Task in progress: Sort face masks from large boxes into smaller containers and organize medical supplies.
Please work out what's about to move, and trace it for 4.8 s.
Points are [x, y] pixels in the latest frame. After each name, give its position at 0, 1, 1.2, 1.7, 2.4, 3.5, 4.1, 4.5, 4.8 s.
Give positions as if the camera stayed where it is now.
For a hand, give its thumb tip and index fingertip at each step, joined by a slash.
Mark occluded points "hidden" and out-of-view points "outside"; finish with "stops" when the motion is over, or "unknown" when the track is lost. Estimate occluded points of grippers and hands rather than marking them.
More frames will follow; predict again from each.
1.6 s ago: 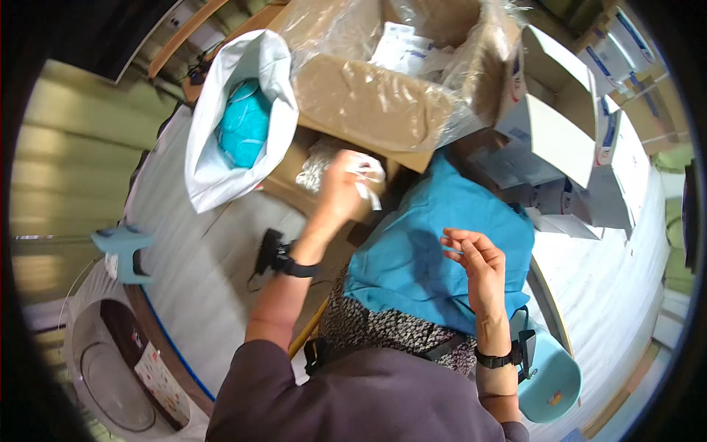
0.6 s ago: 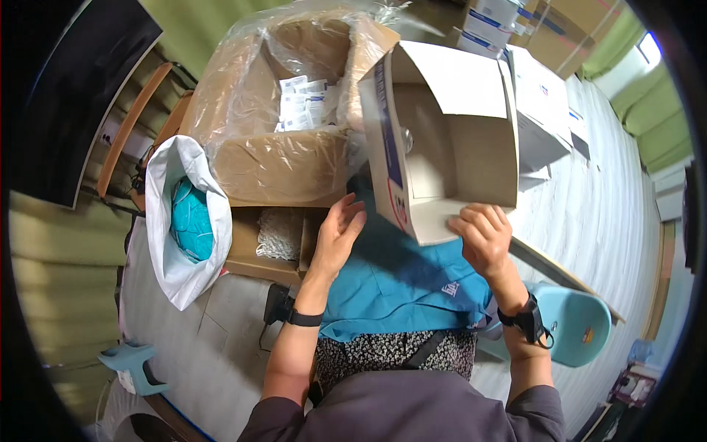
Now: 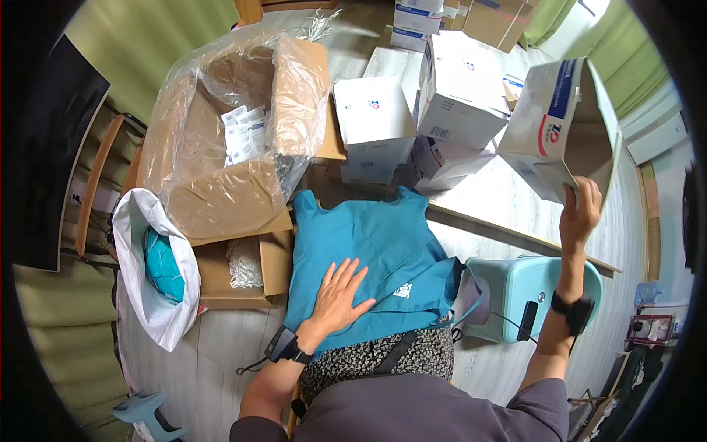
empty white carton with blue stripe: [558, 130] [525, 124] stops
white carton full of packaged masks: [462, 91] [458, 83] [448, 85] [411, 188] [417, 191] [411, 173] [389, 188] [381, 191] [367, 202]
left hand: [372, 301]/[365, 268] [373, 298]/[365, 270] [371, 291]/[361, 261] [325, 240]/[323, 215] [341, 256]/[340, 230] [352, 165]/[361, 165] [313, 175]/[334, 176] [303, 174]/[326, 179] [297, 203]/[323, 208]
right hand: [570, 185]/[573, 181] [499, 112]/[502, 113] [485, 99]/[490, 102] [333, 320]/[344, 325] [495, 208]/[471, 194] [487, 198]/[463, 183] [443, 233]/[425, 206] [433, 230]/[438, 199] [448, 205]/[432, 186]

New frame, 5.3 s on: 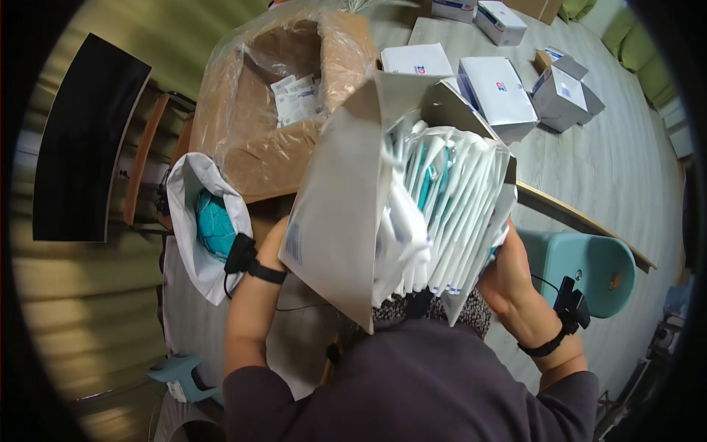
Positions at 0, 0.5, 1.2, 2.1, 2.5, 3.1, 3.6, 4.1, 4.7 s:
white carton full of packaged masks: [403, 199] [396, 207] [390, 206] [407, 192] [412, 170] [417, 51] [414, 38] [411, 41] [418, 31]
left hand: [315, 168]/[347, 174] [258, 160]/[300, 161] [368, 289]/[323, 288] [354, 194]/[353, 177] [378, 189]/[396, 180] [390, 35]/[399, 41] [421, 23]/[390, 36] [439, 61]/[397, 12] [420, 63]/[395, 16]
right hand: [505, 201]/[467, 198] [501, 234]/[475, 231] [508, 225]/[478, 222] [487, 217]/[487, 191] [495, 207]/[493, 177] [489, 59]/[475, 60] [459, 54]/[489, 37] [467, 69]/[484, 37] [553, 103]/[570, 97]

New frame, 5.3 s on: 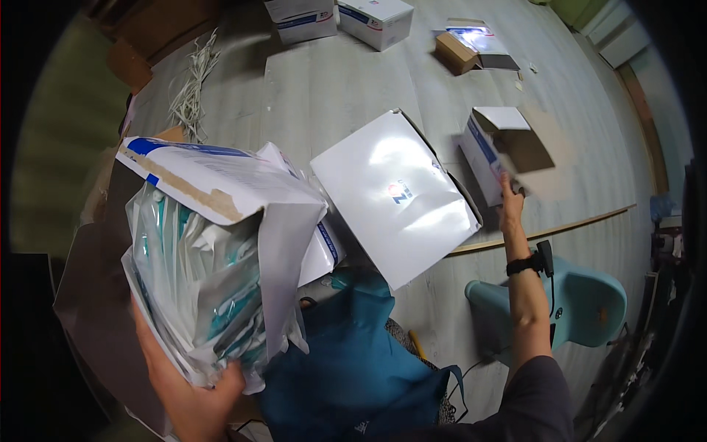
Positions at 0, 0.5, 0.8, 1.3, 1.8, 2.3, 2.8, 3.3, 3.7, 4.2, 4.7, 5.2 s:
empty white carton with blue stripe: [505, 151] [525, 179] [568, 184] [426, 389] [336, 440] [319, 434] outside outside outside outside [311, 441] outside
white carton full of packaged masks: [204, 260] [178, 301] [187, 319] [174, 316] stops
stack of packaged teal masks: hidden hidden [211, 348] [158, 342] [129, 424] outside outside stops
bundle of packaged teal masks: hidden hidden hidden hidden hidden hidden [200, 265] [211, 243] [215, 238] [211, 251] hidden [294, 413]
left hand: [220, 359]/[141, 293] [244, 355]/[142, 284] [253, 355]/[155, 297] [144, 310]/[124, 281] [102, 365]/[75, 338] outside/[299, 423] [238, 316]/[138, 251] [239, 289]/[139, 213] [235, 285]/[145, 218] [173, 277]/[159, 251] unknown
right hand: [505, 172]/[513, 182] [521, 221]/[516, 211] [558, 265]/[551, 249] [524, 420]/[512, 405] outside/[423, 438] [410, 441]/[405, 428] outside/[403, 434] outside/[409, 433] outside/[406, 435] [413, 441]/[408, 431] [404, 435]/[401, 422] [413, 435]/[410, 429]

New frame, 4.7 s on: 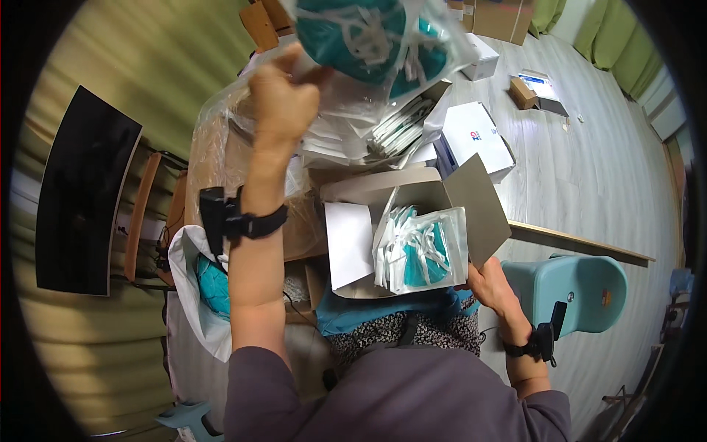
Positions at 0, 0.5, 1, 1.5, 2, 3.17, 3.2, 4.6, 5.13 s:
empty white carton with blue stripe: [403, 232] [417, 245] [408, 263] [386, 261] stops
bundle of packaged teal masks: [370, 50] [403, 202] [438, 253] [428, 238] [408, 242] [361, 242] [361, 241] [397, 238] [397, 238]
teal folded face mask: hidden hidden hidden hidden hidden hidden hidden [424, 307] [418, 275]
white printed mask wrapper: hidden hidden hidden hidden hidden [334, 222] [338, 219] [437, 270] [431, 251]
left hand: [317, 73]/[319, 54] [374, 239]/[374, 226] [392, 273]/[383, 267] [378, 263]/[374, 255] [359, 261]/[359, 233] [331, 247]/[330, 219] [331, 249]/[328, 219] [424, 354]/[407, 337] [399, 287]/[394, 275]
right hand: [464, 261]/[459, 262] [469, 267]/[465, 270] [453, 308]/[461, 284] [510, 235]/[516, 207] [471, 187]/[470, 179] [432, 234]/[440, 198] [441, 212]/[443, 187] [430, 154]/[437, 167] [496, 171]/[447, 168]

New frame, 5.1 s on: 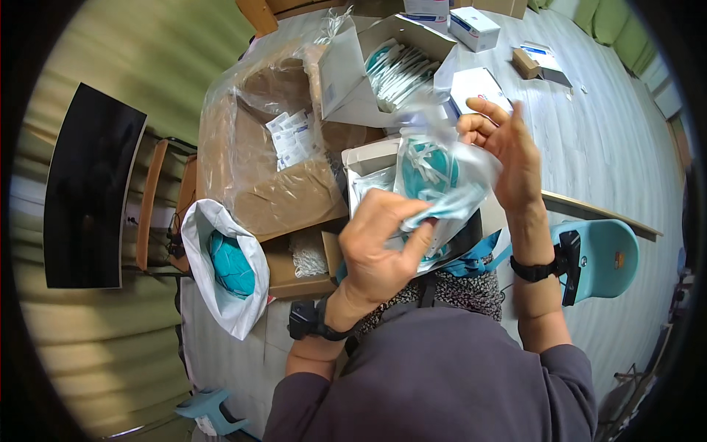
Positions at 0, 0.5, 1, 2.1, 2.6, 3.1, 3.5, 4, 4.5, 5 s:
teal folded face mask: [447, 208] [370, 165] [398, 231] [436, 245] [416, 253] [358, 243] [378, 284] [378, 284] [260, 286] [280, 306]
teal folded face mask: hidden hidden hidden hidden [453, 169] [449, 183] [439, 195] [425, 209] [262, 265] [284, 300]
white printed mask wrapper: [458, 182] [456, 158] [521, 208] [483, 246] [528, 219] [508, 256] [502, 247] [488, 249] [505, 169] [325, 139]
white printed mask wrapper: hidden hidden [433, 165] [457, 199] [439, 183] [449, 188] [457, 197] [448, 206] [398, 116] [248, 104]
left hand: [429, 224]/[425, 207] [309, 181]/[311, 173] [419, 167]/[404, 157] [449, 202]/[440, 201] [379, 188]/[381, 184] [341, 160]/[340, 143] [413, 229]/[407, 211] [411, 224]/[425, 201] [208, 249]/[226, 233] [238, 281]/[261, 290]
right hand: [510, 107]/[464, 110] [504, 139]/[489, 135] [486, 142]/[485, 135] [450, 156]/[462, 160] [584, 160]/[515, 119] [502, 188]/[505, 188] [498, 182]/[502, 179] [480, 193]/[482, 189] [471, 70]/[471, 78] [275, 100]/[281, 110]

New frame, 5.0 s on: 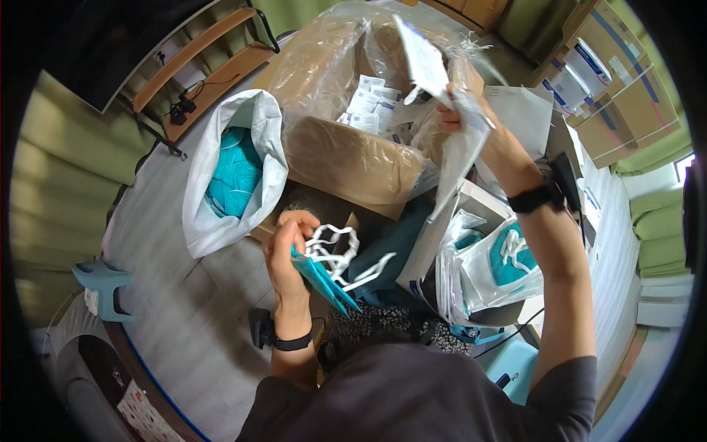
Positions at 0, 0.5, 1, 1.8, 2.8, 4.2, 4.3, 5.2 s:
empty white carton with blue stripe: [470, 254] [470, 254] [470, 254] [470, 254] [476, 239] [523, 254] stops
stack of packaged teal masks: [453, 276] [453, 276] [457, 274] [499, 290] [521, 287] [521, 254] [515, 254] [493, 246]
teal folded face mask: [320, 282] [337, 293] [421, 298] [441, 334] hidden hidden hidden hidden
teal folded face mask: [329, 278] [342, 291] [426, 294] [445, 333] hidden hidden hidden hidden
white printed mask wrapper: [423, 61] [391, 126] hidden hidden hidden hidden hidden hidden
left hand: [284, 222]/[304, 249] [321, 220]/[332, 241] [415, 200]/[421, 241] [454, 313]/[437, 309] [452, 241]/[452, 239] [488, 259]/[534, 250] [485, 262]/[529, 250] [503, 296]/[510, 291]
right hand: [449, 84]/[445, 96] [452, 126]/[449, 131] [439, 302]/[469, 268] [513, 312]/[518, 286] [530, 330]/[543, 309] [525, 276]/[537, 262] [515, 281]/[528, 269] [514, 293]/[519, 295]

